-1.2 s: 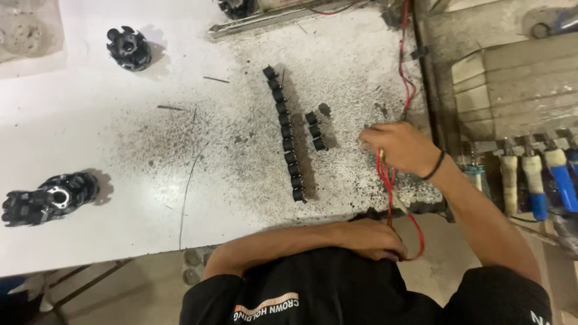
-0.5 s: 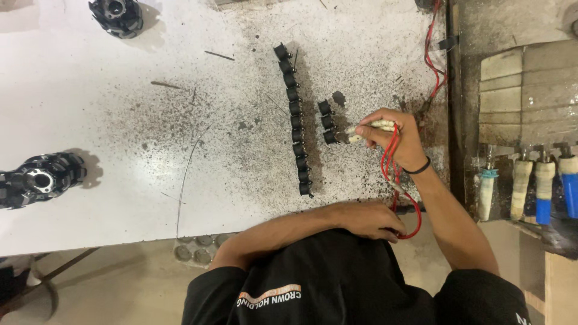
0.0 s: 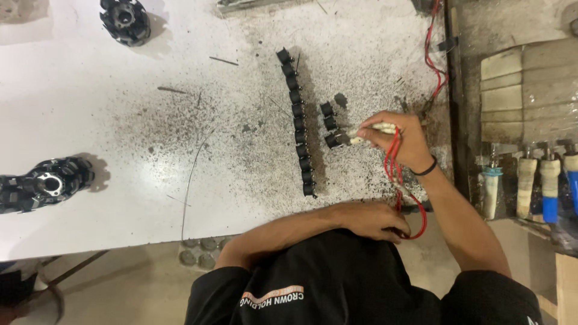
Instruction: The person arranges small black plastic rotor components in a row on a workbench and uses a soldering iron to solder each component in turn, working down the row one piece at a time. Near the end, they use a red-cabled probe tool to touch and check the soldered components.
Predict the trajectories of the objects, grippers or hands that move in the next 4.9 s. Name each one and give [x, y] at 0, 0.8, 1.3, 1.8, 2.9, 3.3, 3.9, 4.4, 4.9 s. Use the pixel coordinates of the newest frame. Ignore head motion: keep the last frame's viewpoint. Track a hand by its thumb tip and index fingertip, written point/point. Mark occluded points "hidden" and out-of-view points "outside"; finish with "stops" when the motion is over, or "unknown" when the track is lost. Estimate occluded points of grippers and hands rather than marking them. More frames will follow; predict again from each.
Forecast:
white two-pin test probe with red cable: [374, 131] [379, 107] [367, 95] [320, 37] [327, 52] [321, 54] [327, 68] [334, 86] [337, 103]
left hand: [398, 244]/[406, 237] [394, 245]/[403, 235] [396, 245]/[412, 232] [398, 234]/[418, 183] [392, 238]/[420, 205] [394, 238]/[423, 207] [390, 239]/[413, 218] [390, 240]/[400, 231] [387, 251]/[389, 239]
right hand: [364, 131]/[364, 128] [363, 110]/[364, 105] [354, 98]/[354, 93] [307, 38]/[310, 36] [315, 55]/[318, 52] [310, 56]/[314, 52] [315, 70]/[317, 66] [323, 87]/[325, 84] [326, 103]/[329, 97]

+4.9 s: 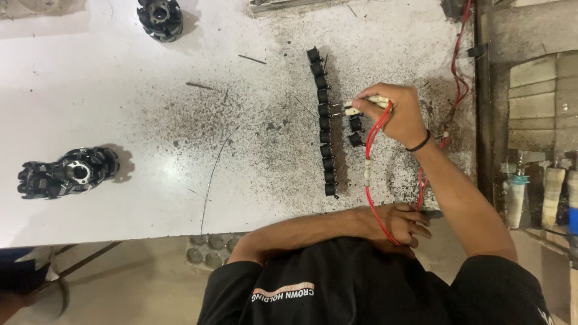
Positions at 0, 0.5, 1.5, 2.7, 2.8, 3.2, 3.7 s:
white two-pin test probe with red cable: [367, 105] [365, 112] [365, 138] [365, 167] [366, 166] [375, 184] [371, 200]
right hand: [356, 104]/[359, 99] [352, 112]/[356, 105] [352, 137]/[356, 131] [356, 167]/[356, 160] [354, 165]/[353, 159] [365, 183]/[364, 177] [364, 199]/[364, 193]

